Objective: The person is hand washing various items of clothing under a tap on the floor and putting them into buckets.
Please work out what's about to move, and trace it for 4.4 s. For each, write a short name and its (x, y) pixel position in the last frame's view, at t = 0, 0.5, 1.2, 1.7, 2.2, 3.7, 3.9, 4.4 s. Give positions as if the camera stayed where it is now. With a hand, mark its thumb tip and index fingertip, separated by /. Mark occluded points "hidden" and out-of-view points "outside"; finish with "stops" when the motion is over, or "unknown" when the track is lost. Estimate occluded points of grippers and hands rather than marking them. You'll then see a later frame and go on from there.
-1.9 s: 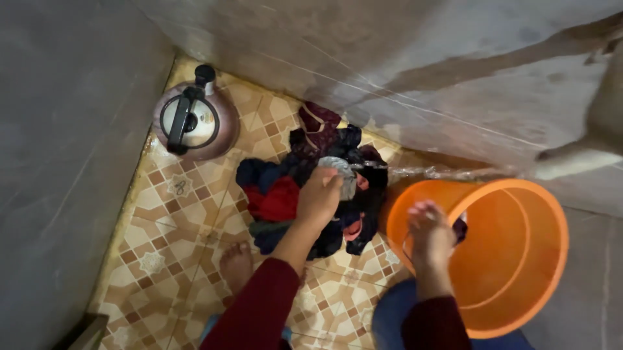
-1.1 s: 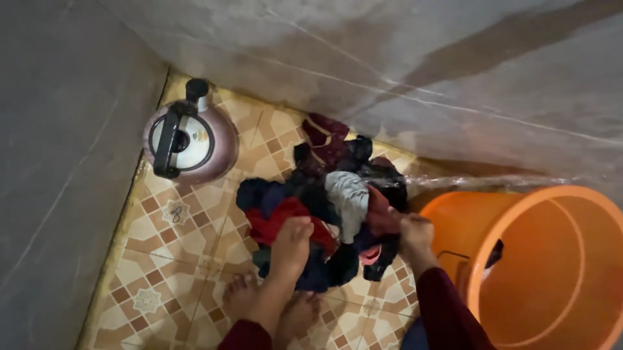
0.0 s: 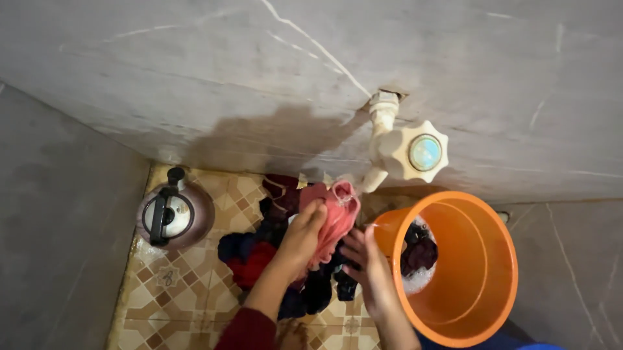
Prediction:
pink underwear: (331, 218) (296, 214) (283, 227) (284, 224) (293, 222) (311, 205) (320, 204) (352, 214)
left hand: (322, 208)/(326, 202) (241, 221)/(240, 212) (234, 237)/(225, 219) (257, 253)/(250, 241) (264, 271)/(259, 257) (297, 203)/(292, 196) (293, 183)/(310, 199) (325, 187)/(326, 191)
right hand: (368, 233)/(347, 231) (376, 201)/(369, 192) (384, 210)/(352, 206) (390, 208)/(351, 193) (385, 202)/(351, 186) (316, 209)/(322, 187) (321, 192)/(314, 195) (373, 202)/(353, 202)

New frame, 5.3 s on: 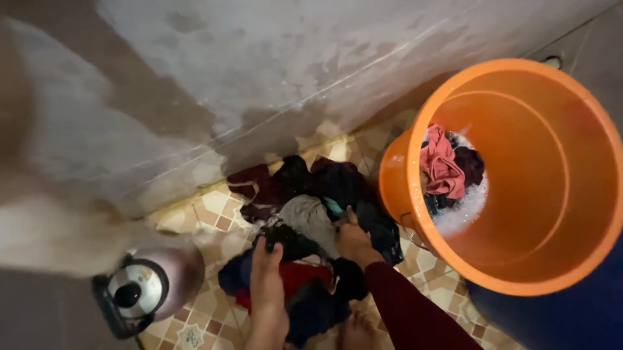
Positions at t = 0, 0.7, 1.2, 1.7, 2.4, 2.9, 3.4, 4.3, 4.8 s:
green underwear: (334, 207) (338, 246) (280, 247) (244, 225) (257, 265) (285, 239) (270, 263) (287, 255) (268, 260)
left hand: (277, 244)/(261, 240) (263, 268)/(271, 263) (285, 289)/(292, 255) (216, 218)/(229, 193) (240, 239)/(239, 266) (230, 246)/(263, 224) (239, 343)/(211, 249) (252, 269)/(245, 226) (108, 297)/(204, 221)
right hand: (335, 233)/(335, 221) (360, 271)/(357, 269) (284, 279)/(267, 224) (283, 293)/(244, 247) outside (349, 245)/(319, 254) (359, 185)/(315, 173) (296, 229)/(255, 206) (353, 262)/(325, 242)

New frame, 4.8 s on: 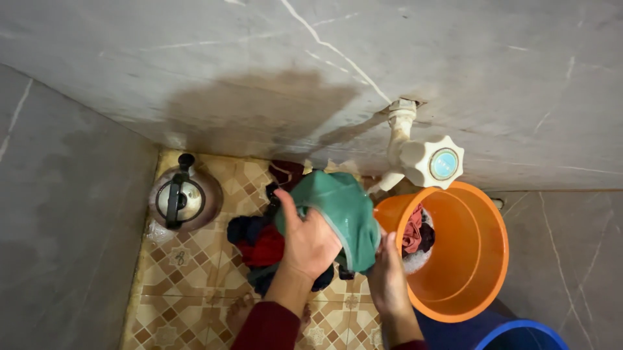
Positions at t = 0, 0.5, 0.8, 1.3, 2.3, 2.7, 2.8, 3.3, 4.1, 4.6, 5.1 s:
green underwear: (338, 212) (357, 203) (356, 203) (332, 199) (329, 197) (331, 196) (331, 197) (315, 193) (335, 183) (337, 199) (335, 191)
left hand: (275, 192)/(342, 180) (330, 189)/(358, 183) (316, 195)/(314, 179) (313, 186)/(330, 187) (310, 191)/(317, 198) (327, 185)/(333, 186) (329, 189)/(337, 186) (294, 201)/(290, 182) (331, 176)/(343, 186) (323, 179)/(327, 186) (337, 177)/(344, 180)
right hand: (395, 234)/(372, 217) (405, 207)/(400, 189) (399, 212)/(409, 191) (350, 203)/(353, 204) (364, 178)/(361, 190) (356, 231)/(355, 220) (361, 221)/(352, 215) (379, 200)/(372, 197) (338, 189)/(339, 204) (360, 189)/(350, 187) (357, 182)/(348, 198)

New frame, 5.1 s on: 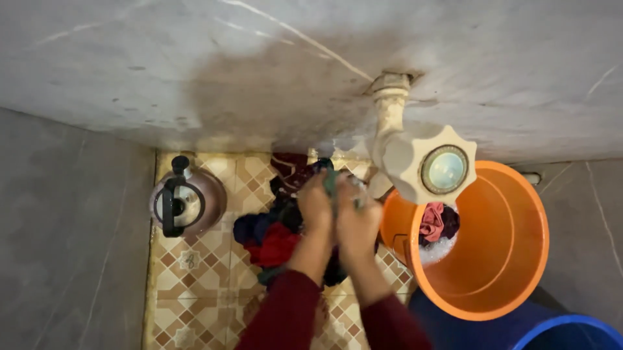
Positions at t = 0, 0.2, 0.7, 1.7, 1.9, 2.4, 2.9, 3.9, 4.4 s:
green underwear: (333, 188) (345, 202) (321, 185) (429, 214) stops
black underwear: hidden hidden hidden hidden (303, 213) (303, 197) (311, 216) (322, 189) (303, 186)
left hand: (327, 174)/(335, 177) (333, 178)/(341, 181) (300, 166)/(317, 177) (298, 201)/(299, 192) (288, 213)/(289, 205) (279, 225)/(282, 216) (274, 226)/(279, 220) (310, 173)/(307, 165) (289, 174)/(279, 177)
right hand: (346, 179)/(339, 197) (355, 169)/(346, 172) (338, 168)/(332, 175) (427, 226)/(417, 222) (367, 230)/(361, 227) (319, 204)/(321, 201) (331, 206)/(326, 206) (358, 200)/(365, 164) (368, 191)/(366, 158)

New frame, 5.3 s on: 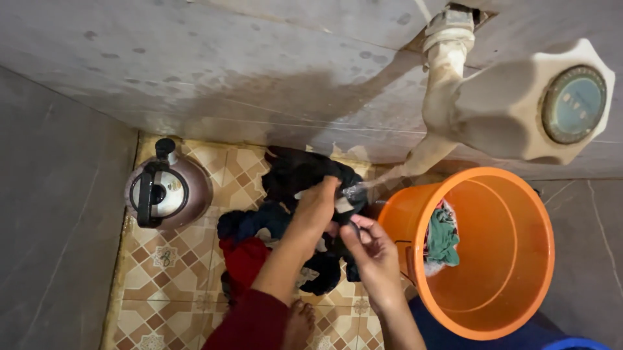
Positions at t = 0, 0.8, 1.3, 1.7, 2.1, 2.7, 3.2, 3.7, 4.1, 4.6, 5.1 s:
black underwear: (321, 185) (363, 200) (356, 194) (330, 191) (339, 190) (318, 183) (337, 189) (322, 190) (335, 215) (345, 193) (338, 196)
left hand: (331, 176)/(341, 188) (324, 173)/(319, 176) (336, 174)/(341, 190) (318, 183)/(330, 171) (307, 187)/(308, 170) (345, 184)/(348, 191) (336, 176)/(349, 189) (329, 179)/(330, 175) (349, 195)/(344, 194) (331, 165)/(343, 173) (318, 174)/(327, 186)
right hand: (353, 229)/(352, 218) (451, 220)/(452, 213) (404, 201)/(413, 194) (371, 208)/(351, 205) (384, 196)/(379, 179) (340, 173)/(342, 193) (353, 179)/(352, 198) (362, 183)/(342, 192) (362, 178)/(357, 182) (334, 176)/(335, 184) (330, 179)/(326, 190)

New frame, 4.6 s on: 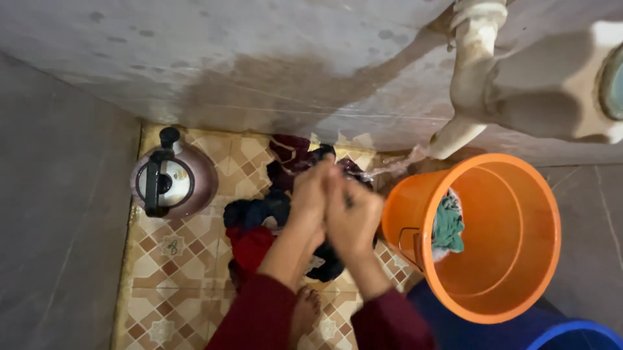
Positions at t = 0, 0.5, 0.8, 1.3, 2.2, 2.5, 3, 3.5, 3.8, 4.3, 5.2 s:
black underwear: (345, 191) (336, 195) (339, 193) (326, 181) (350, 202) (337, 182) (330, 193) (329, 199) (330, 201) (327, 195) (443, 208)
left hand: (330, 162)/(342, 169) (317, 171)/(327, 183) (316, 181)/(318, 191) (298, 173)/(318, 172) (345, 179)/(351, 185) (339, 176)/(348, 194) (298, 197)/(310, 200) (310, 181)/(321, 183) (310, 178)/(312, 179) (298, 175)/(314, 185) (259, 229)/(252, 231)
right hand: (333, 173)/(334, 181) (329, 176)/(326, 187) (369, 169)/(364, 171) (334, 222)/(341, 206) (351, 184)/(348, 199) (354, 179)/(350, 202) (355, 172)/(346, 165) (350, 185)/(362, 183) (341, 190)/(336, 196) (337, 173)/(333, 179) (443, 217)/(436, 216)

